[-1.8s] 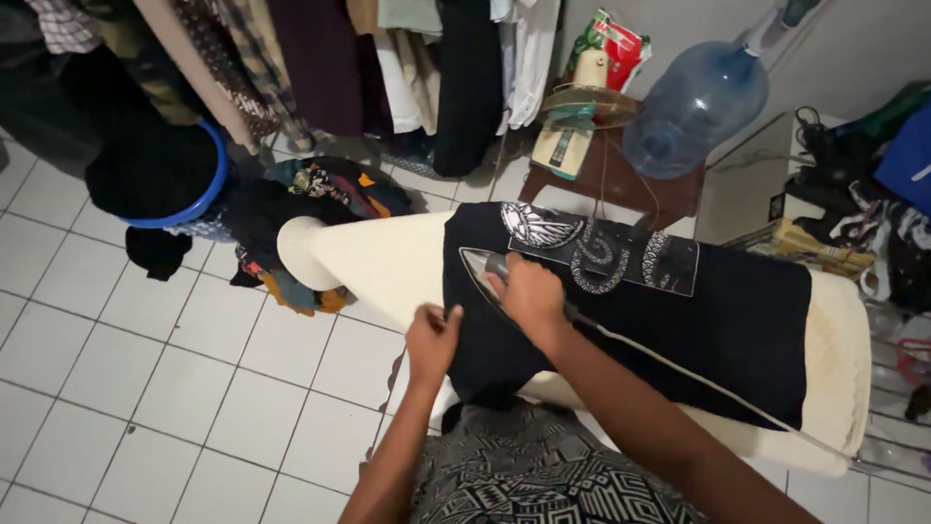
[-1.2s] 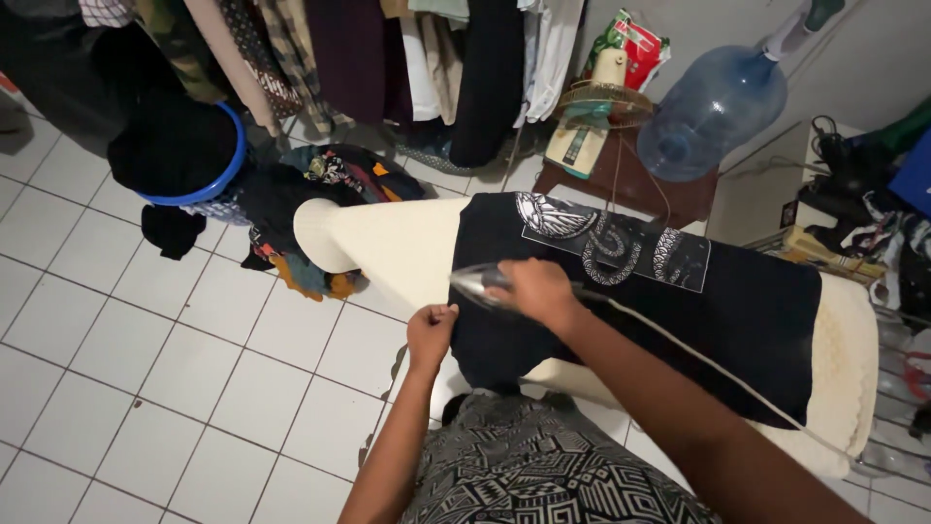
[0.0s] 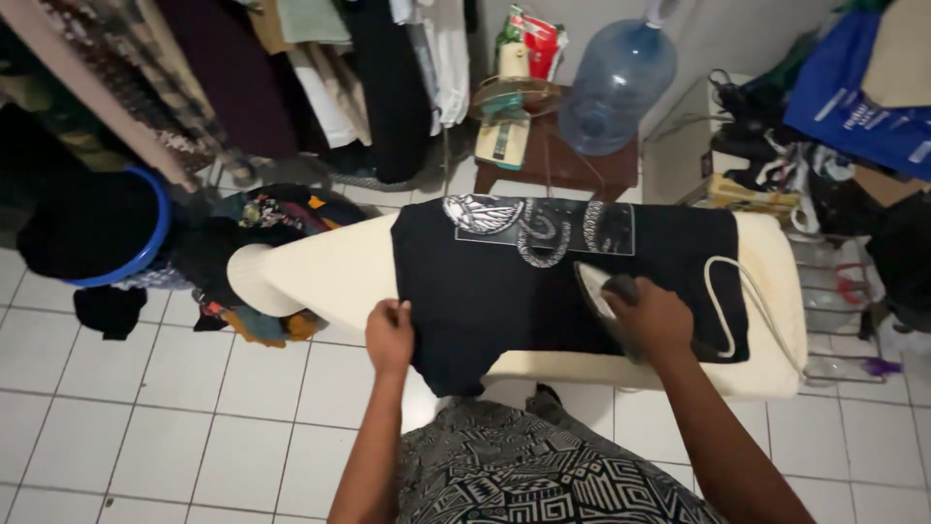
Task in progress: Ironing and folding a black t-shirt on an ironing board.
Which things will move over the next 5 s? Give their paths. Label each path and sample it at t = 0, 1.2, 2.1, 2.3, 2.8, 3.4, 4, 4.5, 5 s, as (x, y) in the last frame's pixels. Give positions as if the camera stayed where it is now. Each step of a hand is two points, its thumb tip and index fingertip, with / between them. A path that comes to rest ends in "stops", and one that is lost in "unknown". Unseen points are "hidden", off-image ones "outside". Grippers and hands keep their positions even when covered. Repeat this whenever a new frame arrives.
black printed t-shirt: (556, 285) (556, 285) (556, 285) (556, 285) (556, 285) (545, 288) (566, 268) (585, 300) (568, 272)
grey electric iron: (617, 309) (726, 327) (793, 326) (827, 339) (866, 328) (856, 334) stops
left hand: (405, 302)/(395, 306) (514, 320)/(481, 285) (506, 318)/(475, 282) (505, 318)/(475, 282) (506, 323)/(476, 289) (413, 314)/(381, 315) (411, 275)/(409, 266) (405, 330)/(374, 306) (411, 275)/(420, 269)
right hand: (597, 302)/(622, 301) (695, 303)/(712, 309) (756, 296)/(781, 310) (796, 306)/(821, 323) (825, 293)/(854, 307) (760, 316)/(792, 303) (767, 280)/(767, 270) (824, 364)/(822, 373) (772, 319)/(765, 311)

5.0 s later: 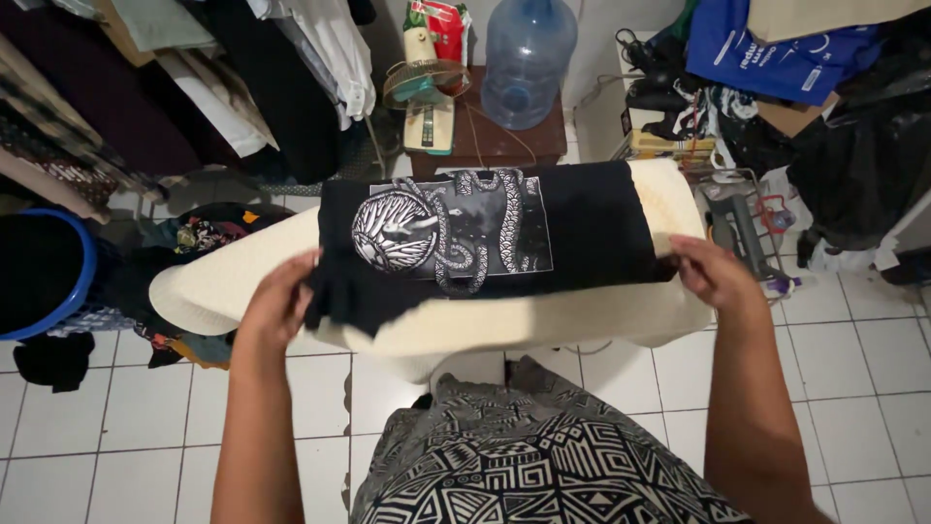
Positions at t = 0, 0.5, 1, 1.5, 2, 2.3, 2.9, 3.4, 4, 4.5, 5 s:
grey electric iron: (733, 236) (733, 236) (733, 236) (733, 236) (740, 231) (738, 226) (547, 255) (594, 249) (482, 279) (450, 279) (571, 255)
left hand: (307, 263)/(318, 256) (323, 279)/(308, 280) (304, 302)/(306, 307) (309, 308)/(298, 306) (386, 295)/(346, 278) (400, 290)/(351, 277) (401, 283)/(346, 278) (397, 283)/(339, 279) (301, 296)/(290, 297) (299, 300)/(287, 293) (347, 220)/(329, 219)
right hand: (677, 245)/(673, 240) (653, 260)/(663, 256) (641, 278)/(658, 281) (654, 280)/(669, 278) (729, 225)/(769, 218) (720, 207)/(750, 209) (524, 250)/(536, 233) (578, 239)/(595, 227) (473, 278)/(481, 258) (441, 279)/(451, 257) (552, 256)/(556, 216)

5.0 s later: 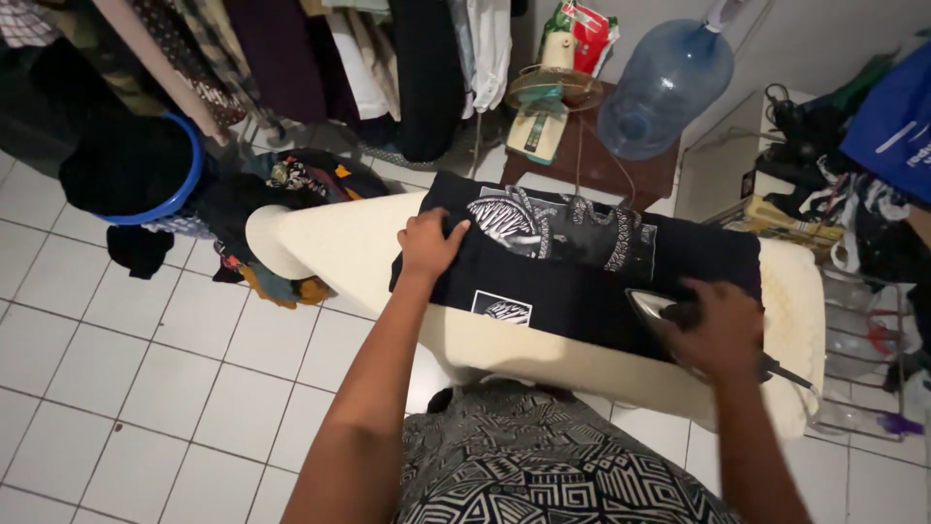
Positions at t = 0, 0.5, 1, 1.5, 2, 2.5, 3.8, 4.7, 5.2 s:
grey electric iron: (687, 332) (703, 337) (703, 337) (703, 337) (703, 337) (634, 321) (424, 280) (614, 319) (792, 384)
left hand: (464, 225)/(445, 217) (431, 248)/(418, 241) (438, 229)/(433, 230) (456, 247)/(449, 230) (466, 281)/(446, 249) (415, 284)/(405, 290) (345, 292)/(347, 295) (444, 278)/(433, 257) (435, 280)/(425, 263)
right hand: (663, 325)/(681, 286) (499, 259)/(506, 276) (515, 269)/(535, 259) (518, 272)/(524, 260) (618, 288)/(648, 260) (620, 301)/(656, 288) (396, 278)/(418, 259) (593, 306)/(611, 296) (791, 351)/(823, 368)

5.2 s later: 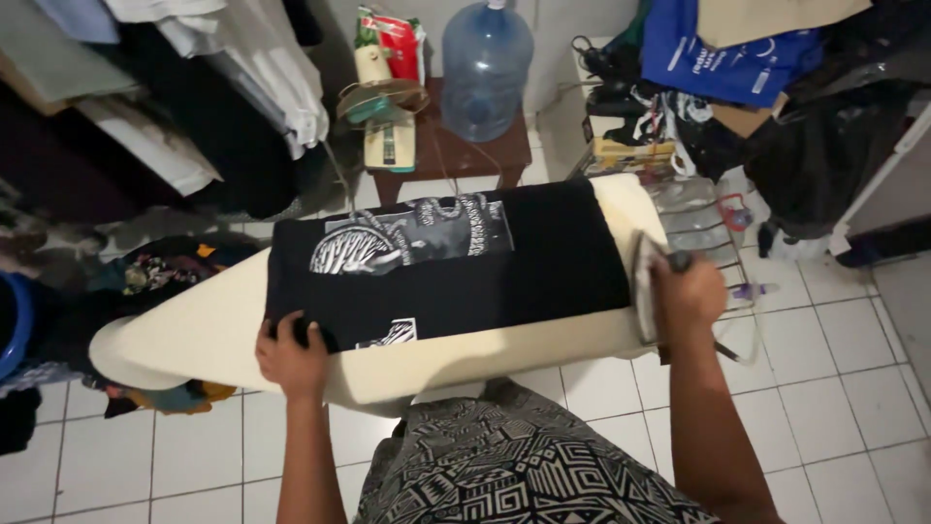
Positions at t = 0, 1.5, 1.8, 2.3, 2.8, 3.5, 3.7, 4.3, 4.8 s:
black printed t-shirt: (444, 265) (433, 271) (431, 272) (454, 292) (454, 294) (448, 296) (446, 290) (442, 277) (437, 289)
grey electric iron: (660, 291) (689, 255) stops
left hand: (315, 326)/(298, 315) (266, 318)/(263, 316) (258, 314)/(254, 311) (292, 394)/(290, 388) (284, 367)/(268, 361) (283, 292)/(266, 290) (285, 284)/(259, 275) (387, 193)/(379, 196) (356, 187)/(335, 194)
right hand: (646, 263)/(677, 268) (589, 281)/(618, 276) (609, 253)/(609, 256) (634, 325)/(638, 330) (611, 307)/(635, 305) (581, 251)/(612, 239) (599, 234)/(613, 226) (538, 186)/(557, 158) (543, 186)/(564, 157)

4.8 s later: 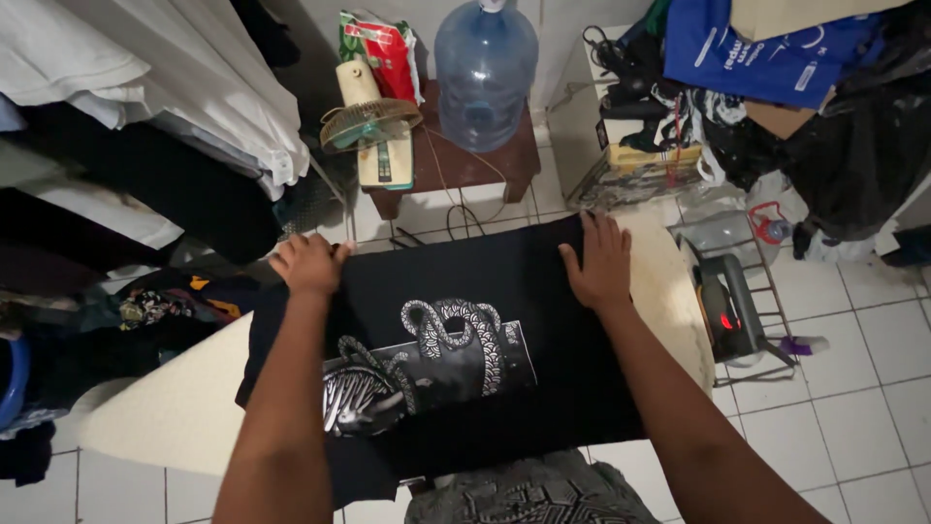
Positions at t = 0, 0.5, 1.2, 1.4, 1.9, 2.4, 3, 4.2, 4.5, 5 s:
grey electric iron: (726, 309) (726, 309) (726, 314) (683, 330) (537, 301) (555, 348) (530, 300) (286, 375) (257, 384) (256, 441)
left hand: (353, 246)/(330, 250) (388, 356)/(363, 333) (332, 408)/(303, 390) (364, 411)/(329, 391) (386, 400)/(346, 378) (377, 398)/(338, 374) (323, 380)/(282, 368) (259, 412)/(245, 408) (256, 460)/(242, 463) (297, 483)/(297, 485)
right hand: (563, 246)/(587, 212) (633, 322)/(638, 287) (715, 287)/(749, 283) (665, 305)/(691, 292) (518, 283)/(536, 265) (540, 334)/(555, 311) (523, 297)/(530, 264) (298, 370)/(295, 339) (269, 377)/(270, 346) (291, 427)/(274, 404)

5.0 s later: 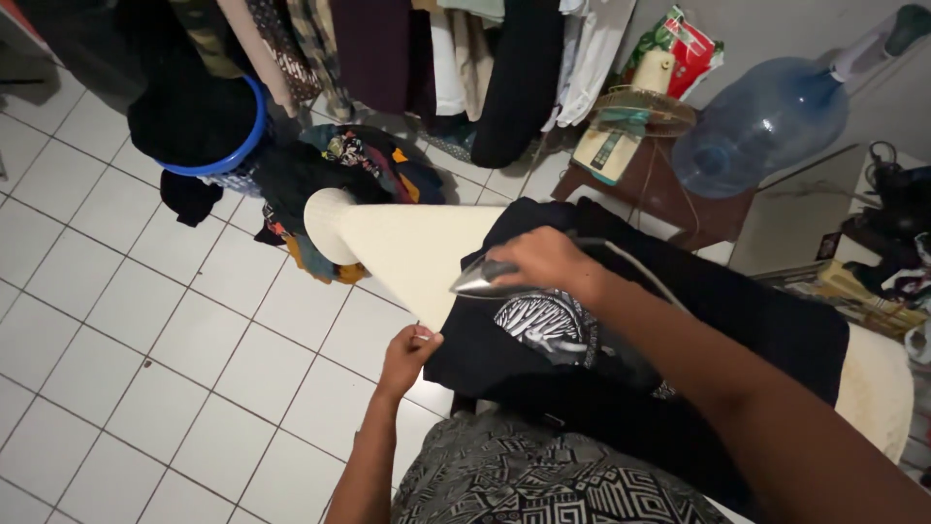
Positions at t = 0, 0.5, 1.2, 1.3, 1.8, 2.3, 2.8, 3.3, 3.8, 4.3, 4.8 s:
black printed t-shirt: (618, 349) (618, 349) (618, 349) (618, 349) (618, 349) (618, 349) (618, 349) (616, 346) (646, 336) (614, 371) (605, 379)
grey electric iron: (506, 272) (598, 228) (817, 380) (831, 392) (811, 415) (802, 404) (867, 441) stops
left hand: (437, 334)/(430, 336) (448, 317)/(435, 316) (564, 282)/(552, 239) (564, 283)/(553, 240) (565, 286)/(553, 243) (567, 290)/(554, 245) (567, 281)/(552, 240) (541, 191)/(509, 192) (552, 187)/(550, 169) (472, 329)/(449, 313) (435, 323)/(449, 320)
right hand: (499, 285)/(491, 259) (591, 229)/(606, 208) (850, 354)/(878, 372) (865, 370)/(894, 390) (864, 404)/(885, 414) (852, 397)/(879, 406) (917, 422)/outside (801, 287)/(821, 289) (862, 331)/(868, 321) (830, 451)/(825, 439) (804, 477)/(792, 459)

